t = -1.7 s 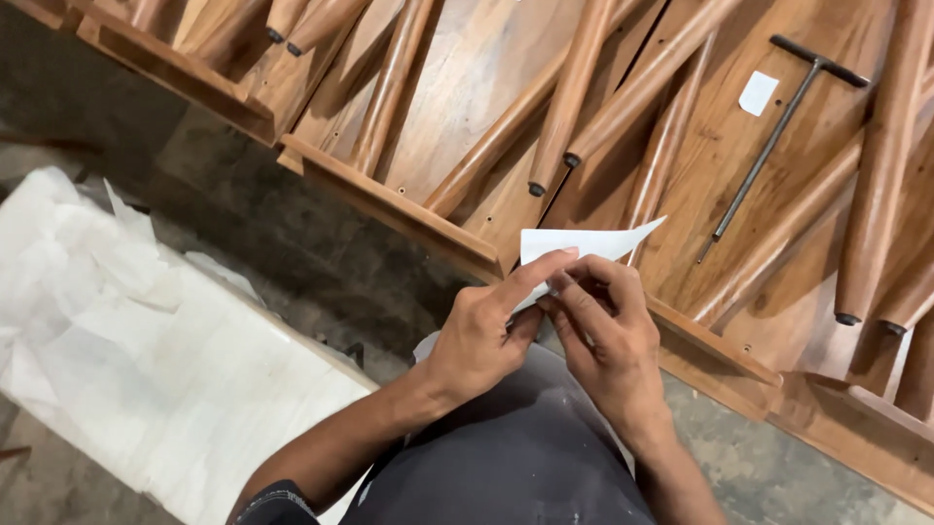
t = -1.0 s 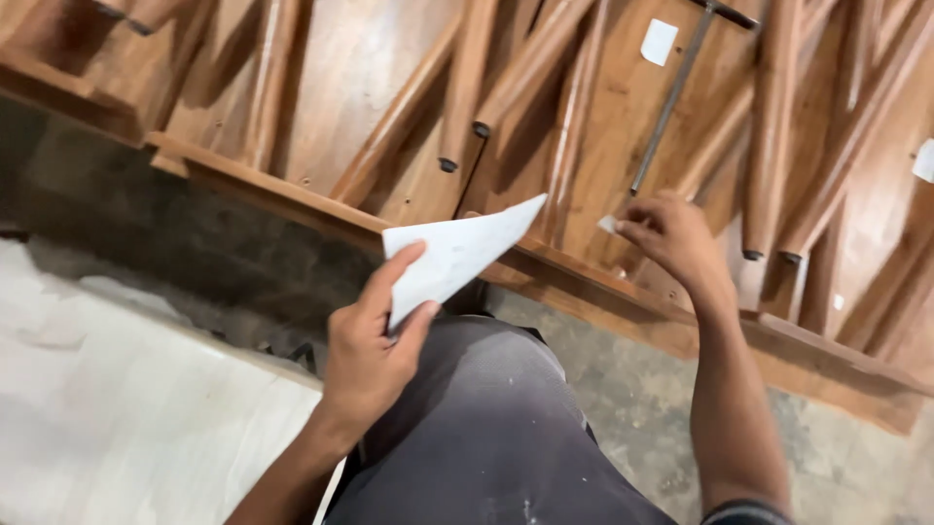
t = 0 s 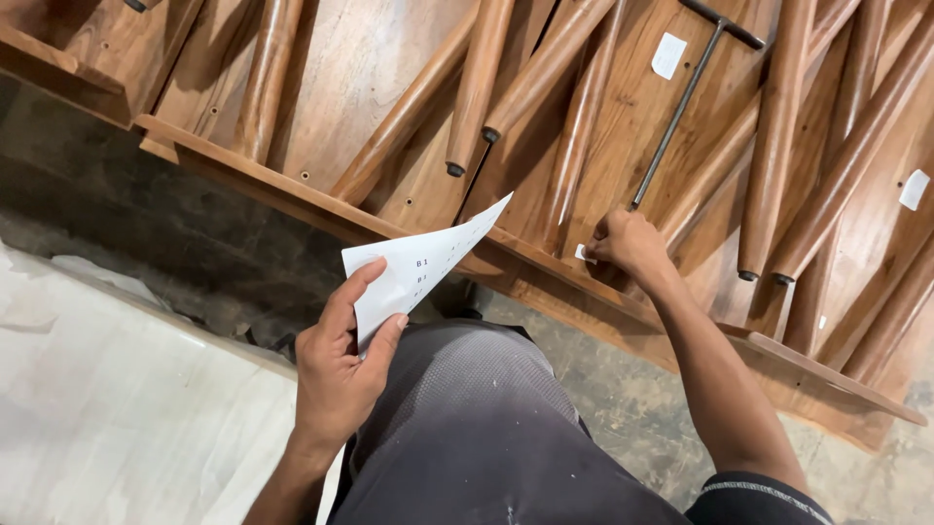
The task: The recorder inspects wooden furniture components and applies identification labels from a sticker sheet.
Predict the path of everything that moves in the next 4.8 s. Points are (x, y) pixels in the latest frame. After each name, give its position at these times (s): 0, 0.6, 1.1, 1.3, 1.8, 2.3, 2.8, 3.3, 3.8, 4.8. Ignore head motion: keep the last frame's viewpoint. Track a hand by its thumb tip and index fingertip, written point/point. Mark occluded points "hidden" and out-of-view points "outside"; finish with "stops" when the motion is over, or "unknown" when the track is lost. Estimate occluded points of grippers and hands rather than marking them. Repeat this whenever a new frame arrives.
white printed sticker sheet: (409, 268) (413, 263) (410, 264) (414, 268) (396, 276) (416, 273) (468, 345) (474, 390) (456, 358) (419, 276)
small white label: hidden hidden hidden hidden hidden hidden hidden hidden (592, 344) (605, 312)
left hand: (401, 319)/(380, 263) (401, 313)/(384, 254) (396, 314)/(381, 257) (396, 320)/(385, 266) (372, 328)/(370, 272) (388, 331)/(403, 288) (403, 407)/(445, 367) (436, 444)/(461, 395) (418, 388)/(432, 331) (497, 297)/(558, 252)
right hand: (591, 247)/(601, 240) (579, 258)/(603, 249) (588, 255)/(600, 261) (598, 242)/(600, 245) (584, 241)/(585, 236) (431, 322)/(433, 302) (436, 389)/(445, 367) (461, 436)/(467, 432) (591, 343)/(599, 341) (604, 309)/(618, 319)

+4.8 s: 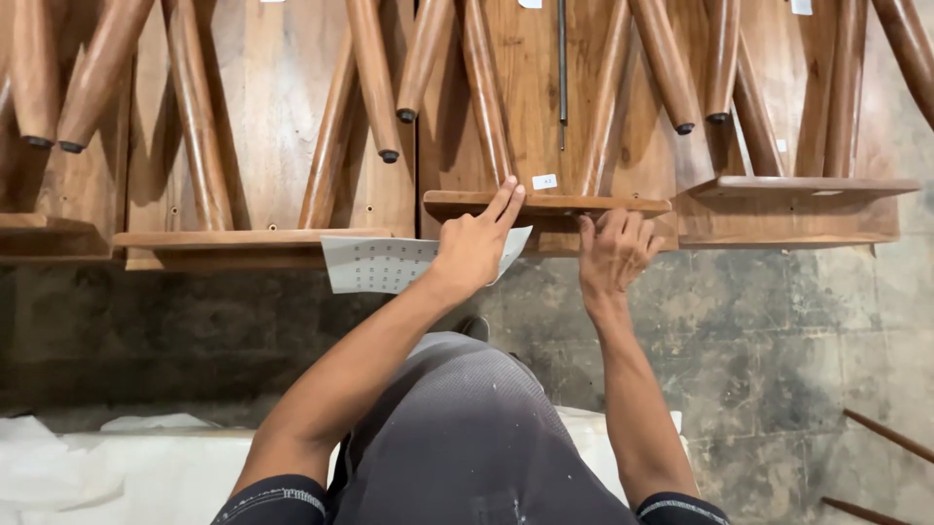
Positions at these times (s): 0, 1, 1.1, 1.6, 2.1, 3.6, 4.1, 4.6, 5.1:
white printed sticker sheet: (409, 264) (411, 265) (411, 264) (414, 265) (413, 265) (140, 385) outside (22, 168) (134, 171)
small white label: (582, 217) hidden hidden hidden hidden (422, 227) (422, 227) hidden hidden
wooden two-leg assembly with mounting board: (251, 241) (251, 241) (251, 241) (251, 241) (251, 241) (249, 243) (224, 249) (250, 246) (288, 241)
left hand: (485, 251)/(515, 186) (486, 247)/(517, 184) (488, 246)/(517, 184) (484, 251)/(517, 186) (494, 245)/(520, 185) (142, 425)/(118, 342) outside (106, 223)/(114, 174) (181, 254)/(223, 224)
right hand: (582, 219)/(598, 220) (587, 218)/(595, 189) (576, 217)/(593, 188) (589, 219)/(595, 188) (599, 217)/(598, 190) (241, 249)/(245, 226) (272, 252)/(260, 223) (347, 260)/(383, 256) (278, 230)/(345, 250)

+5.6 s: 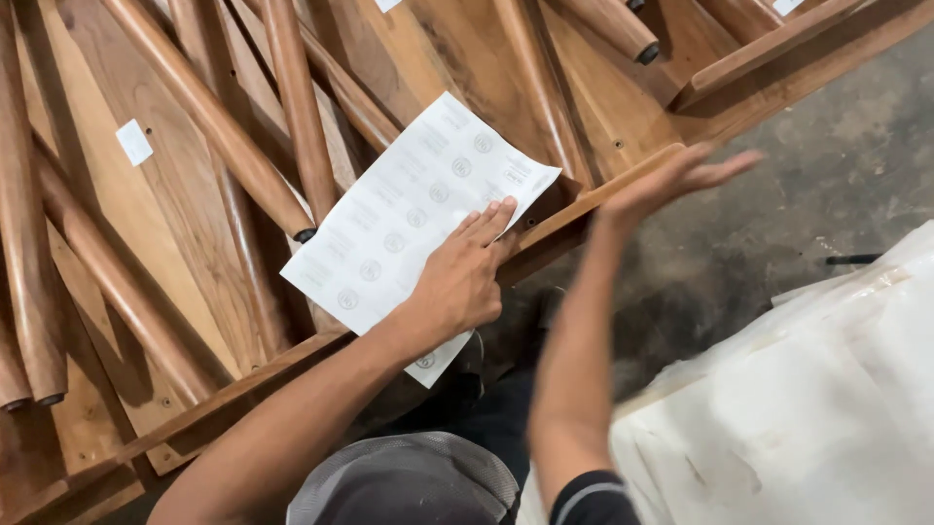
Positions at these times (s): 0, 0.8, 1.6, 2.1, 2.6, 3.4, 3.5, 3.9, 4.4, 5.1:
white printed sticker sheet: (412, 226) (292, 155) outside (97, 514) (106, 451) (255, 343) (274, 337) (253, 374) (292, 374) (256, 470)
left hand: (482, 283)/(510, 233) (362, 325)/(355, 228) outside outside (185, 523)/(119, 509) (296, 449)/(258, 398) (310, 447)/(271, 396) (329, 492)/(209, 432) (353, 489)/(244, 415) outside/(198, 508)
right hand: (686, 165)/(745, 165) (673, 353)/(679, 329) (430, 92)/(428, 29) (430, 132)/(417, 67) (620, 286)/(653, 234) (595, 322)/(568, 286) (479, 365)/(454, 342) (325, 467)/(268, 446) (367, 458)/(333, 450) (511, 173)/(523, 155)

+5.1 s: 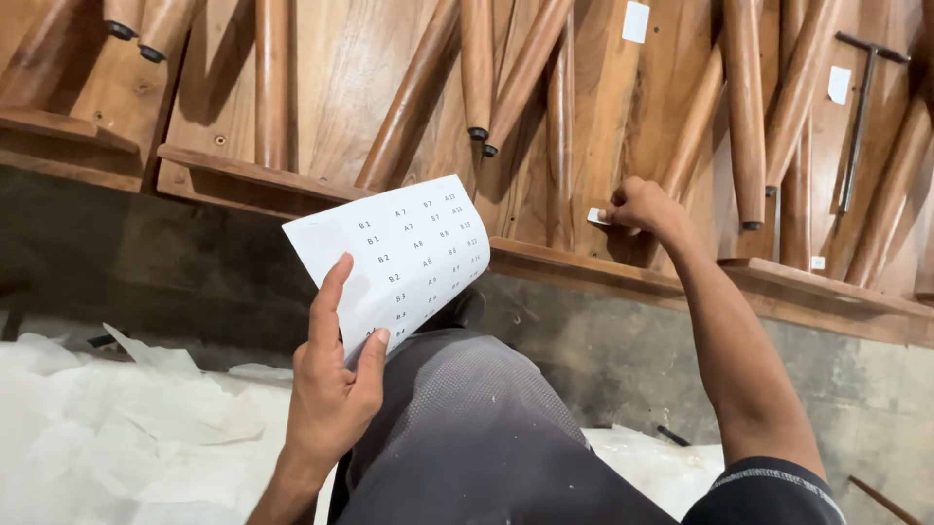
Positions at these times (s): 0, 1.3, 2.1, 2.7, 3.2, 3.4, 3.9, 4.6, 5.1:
white printed sticker sheet: (397, 262) (429, 234) (370, 257) (359, 241) (425, 231) (477, 209) (523, 244) (525, 239) (508, 246)
small white label: hidden hidden hidden hidden hidden hidden (522, 291) (634, 285) (627, 286)
left hand: (378, 333)/(341, 253) (401, 304)/(386, 226) (344, 331)/(317, 252) (332, 316)/(307, 237) (395, 298)/(387, 226) (438, 300)/(458, 228) (486, 308)/(515, 234) (527, 303)/(584, 254) (540, 289)/(577, 246)
right hand: (602, 214)/(616, 209) (584, 215)/(604, 217) (606, 204)/(607, 205) (611, 201)/(610, 204) (547, 228)/(563, 229) (462, 295)/(464, 260) (509, 304)/(517, 291) (640, 293)/(647, 291) (626, 287)/(635, 284)

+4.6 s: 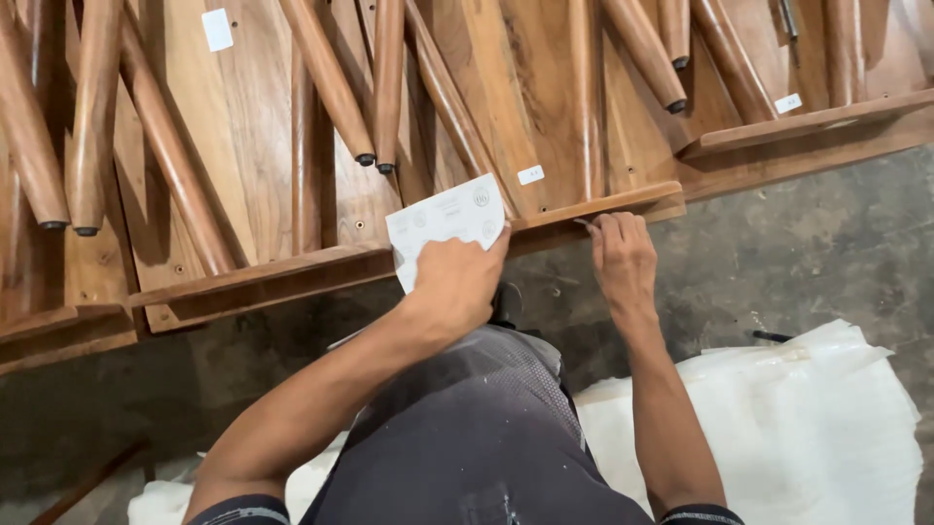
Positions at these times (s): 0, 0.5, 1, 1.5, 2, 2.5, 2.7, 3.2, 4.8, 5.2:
white printed sticker sheet: (442, 233) (446, 243) (444, 245) (447, 244) (446, 246) (447, 249) (445, 249) (446, 251) (92, 446) (66, 431)
left hand: (472, 290)/(505, 219) (495, 268)/(511, 212) (494, 259)/(512, 215) (493, 265)/(513, 214) (495, 263)/(513, 214) (492, 267)/(517, 216) (493, 265)/(515, 216) (491, 271)/(514, 216) (105, 505)/(110, 451) (87, 477)/(81, 431)
right hand: (592, 227)/(596, 222) (577, 227)/(583, 220) (578, 221)/(603, 198) (585, 223)/(568, 201) (580, 225)/(567, 202) (585, 227)/(569, 201) (583, 225)/(569, 204) (576, 228)/(570, 203) (270, 201)/(278, 200) (220, 197)/(189, 146)

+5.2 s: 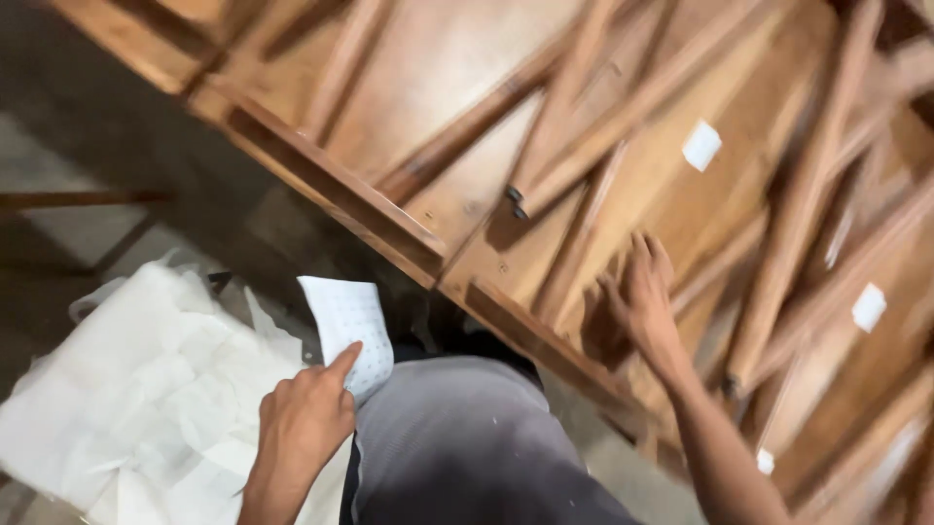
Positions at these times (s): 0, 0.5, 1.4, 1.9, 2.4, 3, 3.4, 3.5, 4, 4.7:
white printed sticker sheet: (347, 330) (291, 294) (285, 302) (258, 313) (259, 269) (274, 257) (285, 263) (289, 266) (255, 313) (398, 265)
left hand: (341, 394)/(355, 339) (302, 364)/(303, 349) (278, 344)/(289, 305) (244, 368)/(253, 322) (240, 319)/(257, 276) (247, 299)/(274, 263) (266, 306)/(291, 270) (266, 312)/(289, 276) (246, 361)/(257, 320) (321, 330)/(362, 271)
right hand: (607, 281)/(640, 237) (583, 279)/(581, 268) (602, 249)/(652, 228) (613, 225)/(664, 209) (609, 233)/(660, 207) (505, 458)/(507, 453) (663, 337)/(700, 325) (638, 278)/(689, 266) (720, 189)/(779, 170) (483, 469)/(469, 451)

